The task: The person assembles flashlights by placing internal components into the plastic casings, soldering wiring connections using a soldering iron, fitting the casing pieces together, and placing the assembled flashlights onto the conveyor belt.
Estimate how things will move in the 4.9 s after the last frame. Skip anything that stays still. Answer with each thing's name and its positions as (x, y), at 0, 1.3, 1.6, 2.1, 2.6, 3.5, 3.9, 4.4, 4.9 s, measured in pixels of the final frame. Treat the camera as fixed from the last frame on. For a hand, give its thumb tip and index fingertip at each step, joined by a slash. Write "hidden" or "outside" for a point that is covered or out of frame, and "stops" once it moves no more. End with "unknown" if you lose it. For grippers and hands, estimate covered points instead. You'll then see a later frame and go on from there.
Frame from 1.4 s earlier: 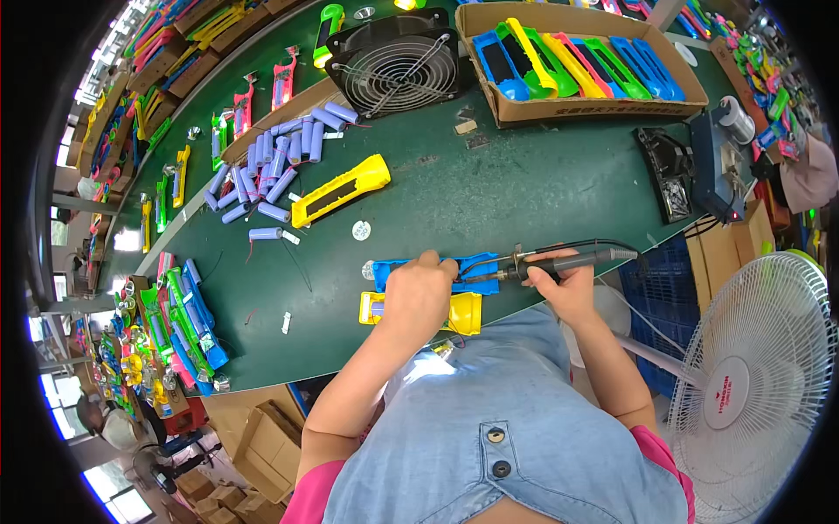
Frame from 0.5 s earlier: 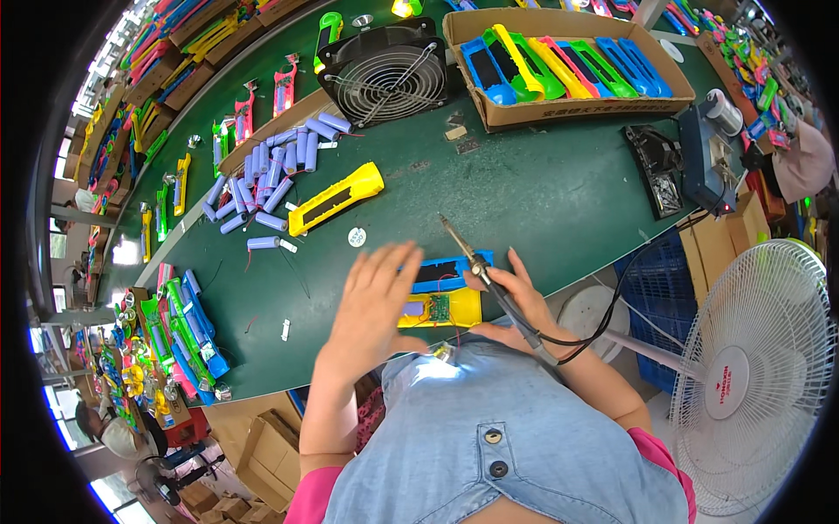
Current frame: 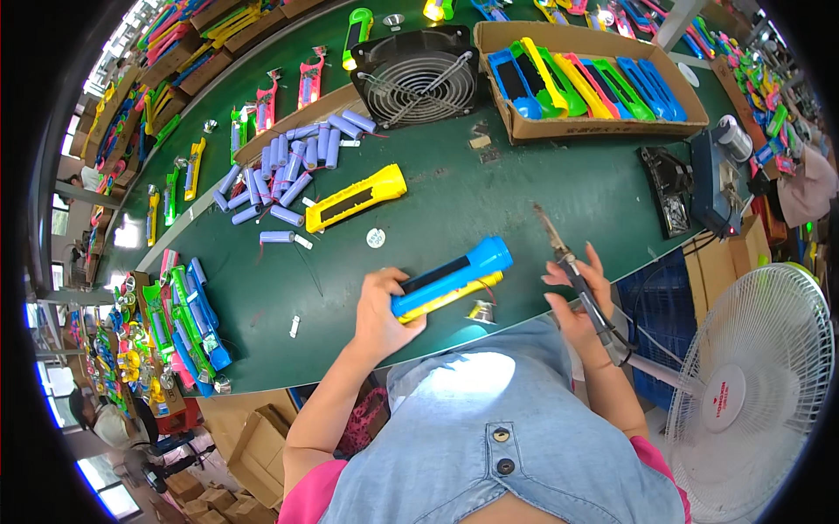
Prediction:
soldering iron: (577, 279) (602, 260) (621, 209) (574, 85) (650, 233) (548, 273) (540, 277) (560, 287) (558, 280)
blue flashlight cover with solar panel: (450, 278) (325, 54) stops
yellow flashlight base with battery: (452, 296) (324, 81) stops
pink flashlight base with battery: (266, 105) (272, 102) (285, 67) (440, 303) (431, 312) (448, 322) stops
yellow flashlight cover with solar panel: (543, 73) (543, 73) (543, 73) (554, 73) (573, 198) (476, 281) (472, 281) (478, 282) (484, 281)
left hand: (419, 306)/(403, 285) (283, 125)/(264, 118) (276, 111)/(260, 77) (426, 336)/(422, 287) (464, 313)/(472, 306) (436, 283)/(439, 282) (433, 278)/(435, 277) stops
right hand: (544, 300)/(569, 267) (584, 264)/(602, 247) (606, 201)/(616, 181) (575, 90)/(573, 70) (637, 220)/(648, 202) (522, 275)/(522, 267) (512, 281)/(512, 270) (537, 287)/(541, 272) (534, 303)/(549, 261)

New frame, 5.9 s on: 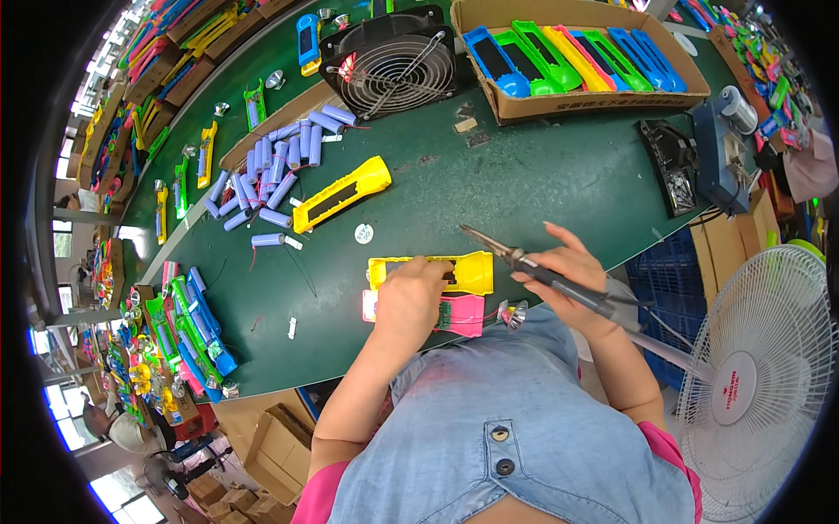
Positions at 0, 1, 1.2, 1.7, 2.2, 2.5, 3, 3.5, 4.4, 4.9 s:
soldering iron: (544, 274) (563, 278) (510, 290) (495, 287) (581, 256) (609, 241) (601, 239) (617, 218) (649, 111) (569, 237)
pink flashlight base with battery: (443, 313) (443, 313) (443, 313) (438, 306) (444, 300) (353, 217) (257, 100) (268, 83) stops
yellow flashlight cover with solar panel: (433, 272) (441, 272) (444, 272) (437, 266) (439, 277) (328, 188) (249, 79) (258, 79) stops
yellow flashlight base with battery: (206, 155) (206, 155) (206, 155) (206, 155) (206, 155) (206, 155) (206, 155) (191, 83) (399, 310) (407, 307)
blue flashlight cover with solar panel: (496, 62) (496, 62) (496, 62) (496, 62) (496, 62) (496, 62) (496, 62) (496, 62) (562, 105) (490, 258)
left hand: (438, 283)/(446, 276) (442, 274)/(441, 275) (442, 276)/(441, 275) (422, 322)/(427, 257) (410, 298)/(390, 286) (330, 242)/(289, 240) (262, 108)/(243, 117) (207, 135)/(191, 130) (457, 298)/(462, 278) (457, 307)/(473, 291)
right hand: (521, 290)/(527, 257) (536, 283)/(537, 267) (482, 328)/(494, 273) (479, 326)/(486, 271) (551, 268)/(577, 235) (589, 245)/(607, 222) (591, 248)/(602, 228) (605, 214)/(611, 194) (638, 104)/(643, 70) (547, 239)/(554, 211)

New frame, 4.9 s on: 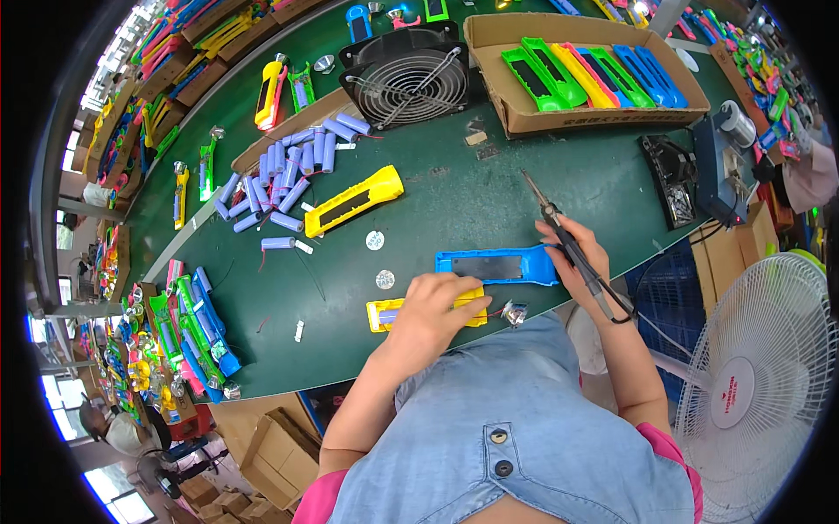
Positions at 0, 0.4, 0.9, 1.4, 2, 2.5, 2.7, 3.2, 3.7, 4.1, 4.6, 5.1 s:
soldering iron: (572, 248) (553, 283) (559, 256) (550, 254) (576, 271) (569, 271) (569, 269) (567, 264) (525, 267) (571, 253) (555, 249) (560, 261)
yellow flashlight base with battery: (417, 312) (440, 307) (440, 307) (440, 307) (440, 307) (440, 307) (440, 307) (427, 312) (454, 310) stops
blue flashlight cover with solar panel: (496, 267) (491, 265) (483, 268) (483, 266) (487, 267) (493, 266) (493, 267) (490, 268) (448, 269) (456, 269) stops
left hand: (463, 314)/(479, 298) (444, 299)/(446, 297) (435, 270)/(437, 267) (435, 269)/(440, 269) (429, 272)/(439, 269) (432, 269)/(439, 266) (433, 269)/(437, 267) (461, 312)/(472, 291) (455, 282)/(464, 278) (452, 278)/(454, 277) stops
right hand: (551, 250)/(557, 223) (537, 287)/(545, 268) (533, 260)/(531, 251) (522, 259)/(520, 252) (545, 270)/(546, 255) (541, 294)/(557, 253) (544, 292)/(557, 249) (540, 288)/(548, 245) (504, 287)/(506, 246) (546, 264)/(545, 247) (528, 261)/(528, 247) (529, 271)/(530, 255)

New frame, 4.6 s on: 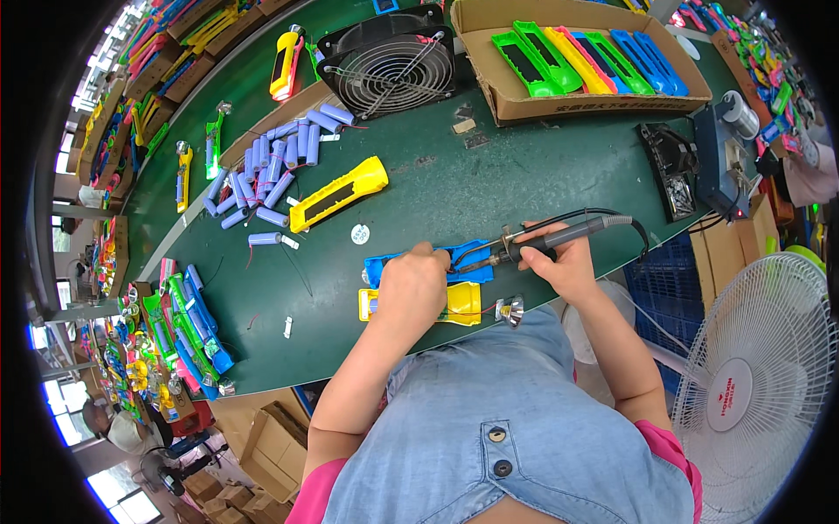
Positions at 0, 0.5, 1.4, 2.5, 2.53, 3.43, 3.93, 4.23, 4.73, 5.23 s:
soldering iron: (548, 241) (553, 254) (501, 281) (627, 241) (629, 238) (607, 254) (586, 55) (637, 61) (583, 222) (525, 277)
yellow flashlight base with battery: (443, 304) (443, 304) (434, 296) (266, 82) (271, 76) stops
blue flashlight cover with solar panel: (446, 263) (446, 263) (432, 263) (255, 71) (259, 66) (264, 73) stops
blue flashlight base with battery: (198, 321) (198, 321) (198, 321) hidden hidden (198, 301) (236, 291) (391, 288) (443, 285) (443, 308)
yellow flashlight cover with solar panel: (575, 60) (575, 60) (575, 60) (575, 60) (575, 60) (575, 60) (575, 60) (586, 57) (522, 179) (462, 265)
left hand: (438, 270)/(439, 270) (439, 268)/(441, 268) (402, 321)/(401, 244) (272, 103)/(247, 107) (268, 100)/(248, 109) (210, 311)/(192, 305) (244, 285)/(222, 254) (344, 279)/(328, 283) (434, 268)/(424, 232) (420, 261)/(420, 253)
right hand: (520, 254)/(520, 239) (520, 265)/(522, 248) (480, 315)/(483, 260) (600, 249)/(623, 228) (603, 246)/(626, 226) (595, 246)/(599, 226) (591, 66)/(585, 32) (600, 60)/(597, 35) (576, 221)/(580, 194) (521, 278)/(507, 260)

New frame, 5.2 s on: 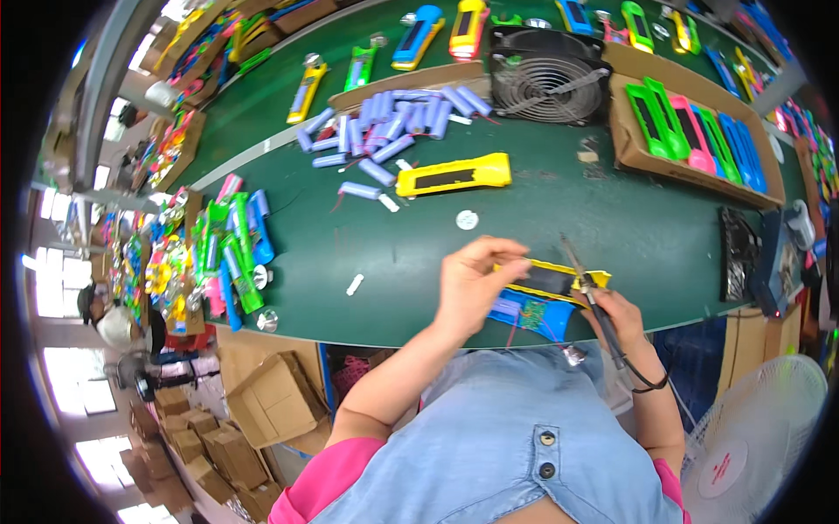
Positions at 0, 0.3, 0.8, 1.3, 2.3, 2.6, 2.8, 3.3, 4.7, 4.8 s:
soldering iron: (596, 308) (614, 319) (612, 284) (600, 283) (615, 307) (615, 306) (615, 303) (604, 300) (624, 295) (624, 294)
yellow flashlight cover with solar panel: (551, 279) (546, 278) (539, 280) (539, 279) (550, 282) (548, 282) (550, 281) (523, 272) stops
left hand: (520, 263)/(523, 255) (494, 268)/(497, 265) (501, 278)/(497, 277) (500, 272)/(498, 273) (499, 274)/(499, 275) (495, 278)/(499, 275) (520, 308)/(534, 298) (532, 283)/(536, 280) (525, 280)/(528, 278) (525, 280)/(528, 278)
right hand: (590, 308)/(589, 288) (586, 314)/(594, 293) (583, 280)/(582, 273) (575, 280)/(574, 272) (586, 320)/(614, 285) (587, 319)/(612, 281) (586, 316)/(611, 277) (578, 309)/(596, 277) (602, 295)/(603, 281) (601, 295)/(602, 281)

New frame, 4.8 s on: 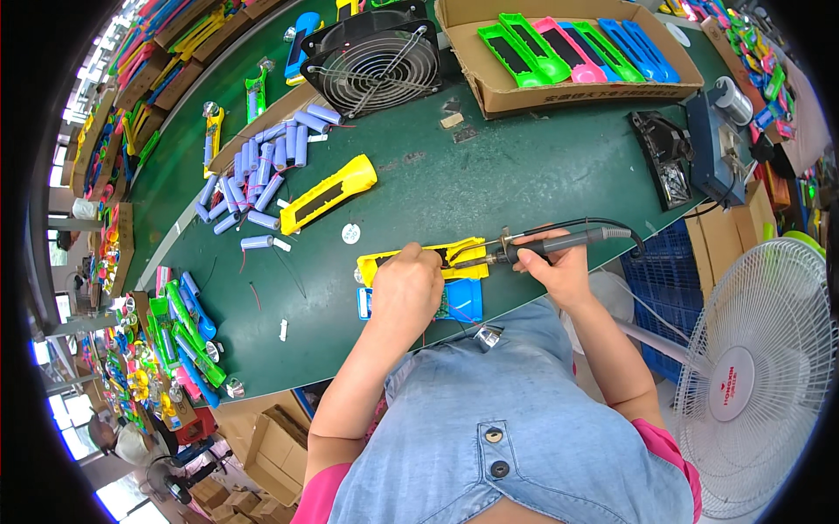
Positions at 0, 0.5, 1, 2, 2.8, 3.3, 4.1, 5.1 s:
soldering iron: (544, 246) (561, 259) (499, 293) (558, 308) (552, 292) (569, 298) (556, 300) (551, 303)
blue flashlight base with battery: (443, 301) (443, 301) (426, 299) (433, 277) (431, 277) (433, 277) (424, 281) (425, 283)
yellow flashlight cover with solar panel: (433, 261) (432, 261) (430, 259) (418, 237) stops
left hand: (432, 270)/(435, 267) (434, 269)/(435, 266) (440, 271)/(439, 268) (439, 295)/(432, 295) (431, 292)/(426, 292) (430, 291)/(427, 288) (415, 308)/(412, 300) (433, 314)/(439, 292)
right hand: (518, 257)/(516, 241) (531, 266)/(529, 249) (474, 321)/(482, 264) (528, 306)/(535, 292) (521, 293)/(528, 276) (541, 294)/(547, 278) (529, 301)/(532, 285) (521, 302)/(526, 287)

